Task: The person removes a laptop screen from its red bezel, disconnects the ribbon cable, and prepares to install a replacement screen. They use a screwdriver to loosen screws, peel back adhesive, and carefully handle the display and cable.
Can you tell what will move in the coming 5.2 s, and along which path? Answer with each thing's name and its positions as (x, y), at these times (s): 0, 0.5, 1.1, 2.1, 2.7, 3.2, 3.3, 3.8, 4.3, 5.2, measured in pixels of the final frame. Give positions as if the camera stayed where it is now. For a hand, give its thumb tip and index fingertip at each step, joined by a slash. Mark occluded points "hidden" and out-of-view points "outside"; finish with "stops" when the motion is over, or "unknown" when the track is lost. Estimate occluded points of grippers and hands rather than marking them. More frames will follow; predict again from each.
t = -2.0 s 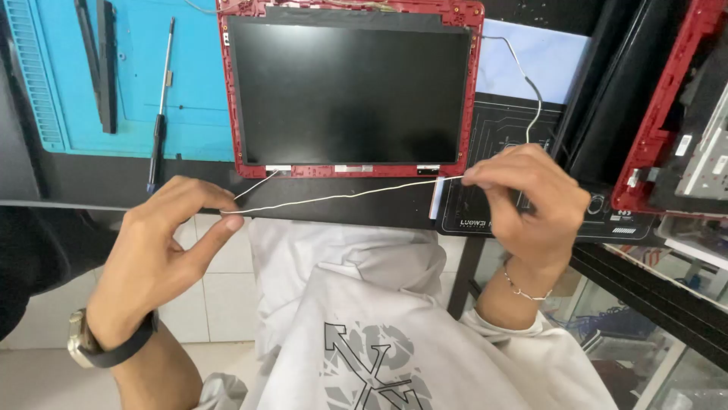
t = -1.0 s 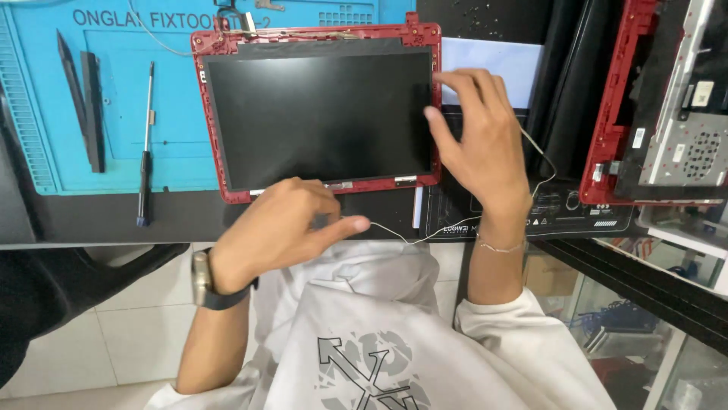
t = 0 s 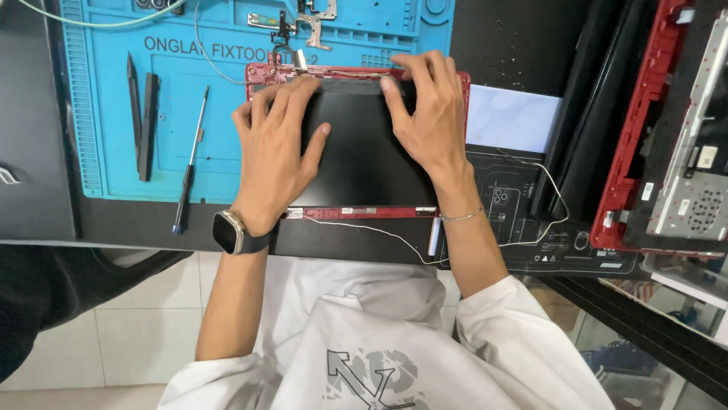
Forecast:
left hand: (326, 131)/(314, 82) (353, 124)/(344, 81) (354, 102)/(341, 86) (399, 106)/(403, 80) (433, 102)/(434, 68) (444, 96)/(423, 59) (442, 92)/(421, 54) (441, 85)/(427, 62) (449, 80)/(442, 62) (461, 61)/(444, 61)
right hand: (386, 81)/(395, 63) (401, 71)/(401, 53) (438, 70)/(423, 67) (515, 43)/(467, 38) (498, 32)/(465, 40) (463, 63)/(468, 41) (459, 75)/(467, 58) (462, 76)/(469, 59) (461, 79)/(470, 61) (459, 81)/(468, 62)

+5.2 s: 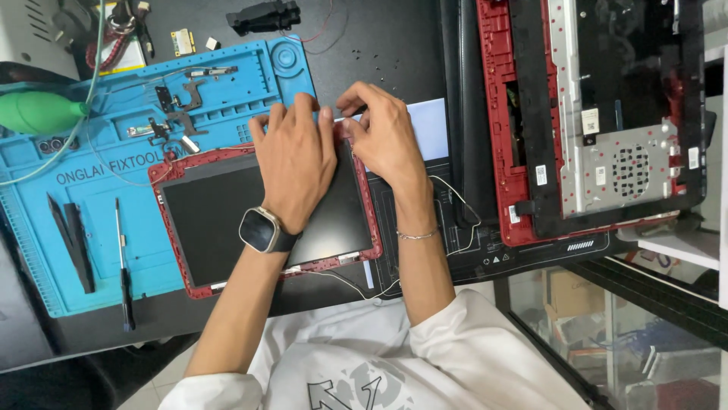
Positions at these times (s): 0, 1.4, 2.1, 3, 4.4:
black-handled screwdriver: (123, 271) (123, 271) (124, 273) (58, 285) (82, 222)
left hand: (327, 112)/(314, 116) (343, 138)/(315, 108) (116, 287)/(95, 287) (46, 305)/(37, 286) (73, 231)/(55, 230)
right hand: (347, 122)/(345, 104) (355, 129)/(348, 111) (286, 169)/(279, 152) (281, 179)/(276, 149) (282, 182)/(277, 149)

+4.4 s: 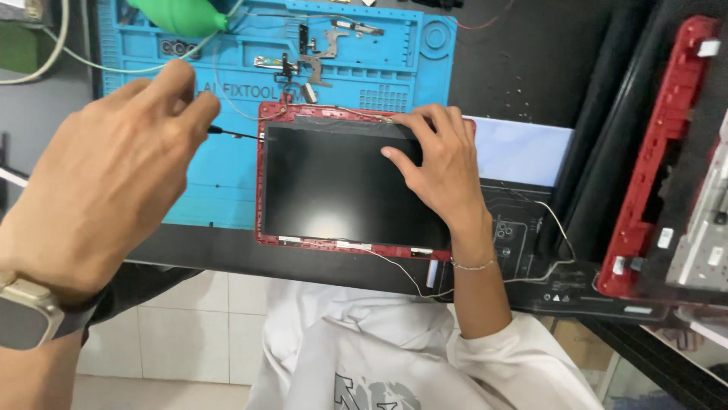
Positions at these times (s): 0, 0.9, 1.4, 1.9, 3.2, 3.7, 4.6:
black-handled screwdriver: (213, 130) (215, 139) (228, 140) (214, 151) (304, 173) (266, 160) (212, 164)
left hand: (204, 136)/(187, 129) (197, 150)/(182, 138) (200, 152)/(189, 135) (203, 151)/(184, 136) (269, 174)/(251, 173) (239, 166)/(220, 169) (234, 190)/(218, 185)
right hand: (385, 154)/(396, 120) (388, 154)/(396, 120) (388, 153)/(396, 121) (386, 154)/(394, 125) (371, 172)/(374, 156) (423, 123)/(432, 122) (404, 161)/(414, 130)

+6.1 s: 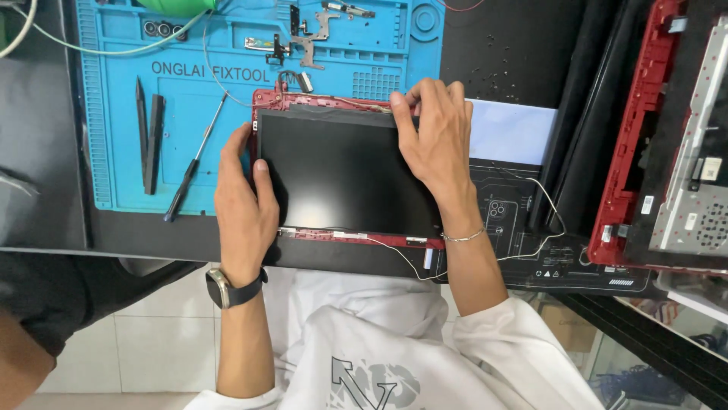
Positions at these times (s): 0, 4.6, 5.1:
right hand: (392, 96)/(409, 110) (461, 142)/(451, 120) (458, 143)/(448, 123)

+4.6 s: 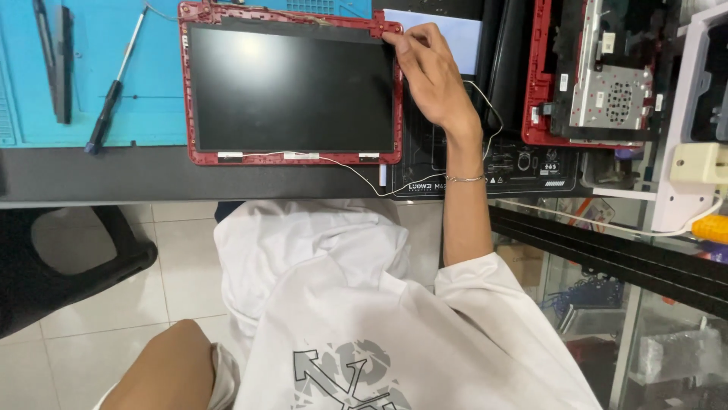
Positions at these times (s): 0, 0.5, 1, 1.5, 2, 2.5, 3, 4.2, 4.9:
black laptop display panel: (293, 91) (293, 91) (293, 91) (293, 91) (294, 96) (305, 91) (326, 124) (547, 116) (499, 162)
right hand: (402, 43)/(389, 37) (399, 49)/(387, 41) (424, 38)/(402, 34) (432, 26)/(413, 26) (432, 21)/(419, 30) (423, 33)/(409, 18) (405, 118)/(398, 97) (441, 123)/(442, 131) (356, 154)/(364, 175)

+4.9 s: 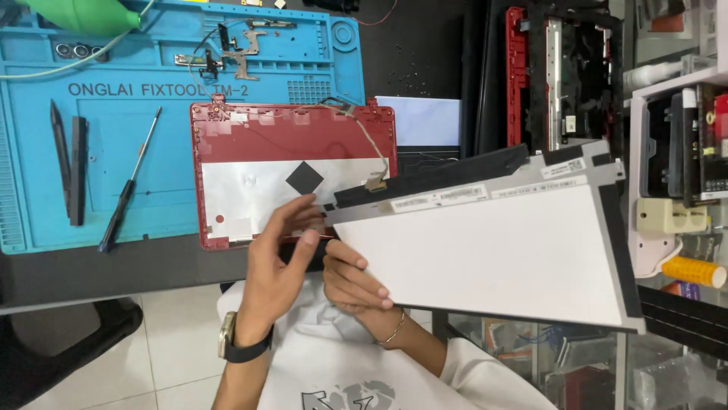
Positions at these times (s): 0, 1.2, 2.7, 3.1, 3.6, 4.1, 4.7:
black laptop display panel: (489, 241) (398, 185) (322, 36) (312, 31) (311, 39) (304, 44) (304, 44)
left hand: (313, 231)/(308, 199) (306, 244)/(297, 238) (215, 215)/(226, 212) (218, 213)/(228, 211) (219, 211)/(229, 209) (228, 207)/(232, 207) (311, 202)/(302, 176)
right hand: (358, 243)/(367, 263) (469, 192)/(435, 166) (299, 77)/(252, 31) (279, 70)/(232, 32) (275, 105)/(241, 47) (340, 173)/(339, 137) (324, 201)/(316, 173)

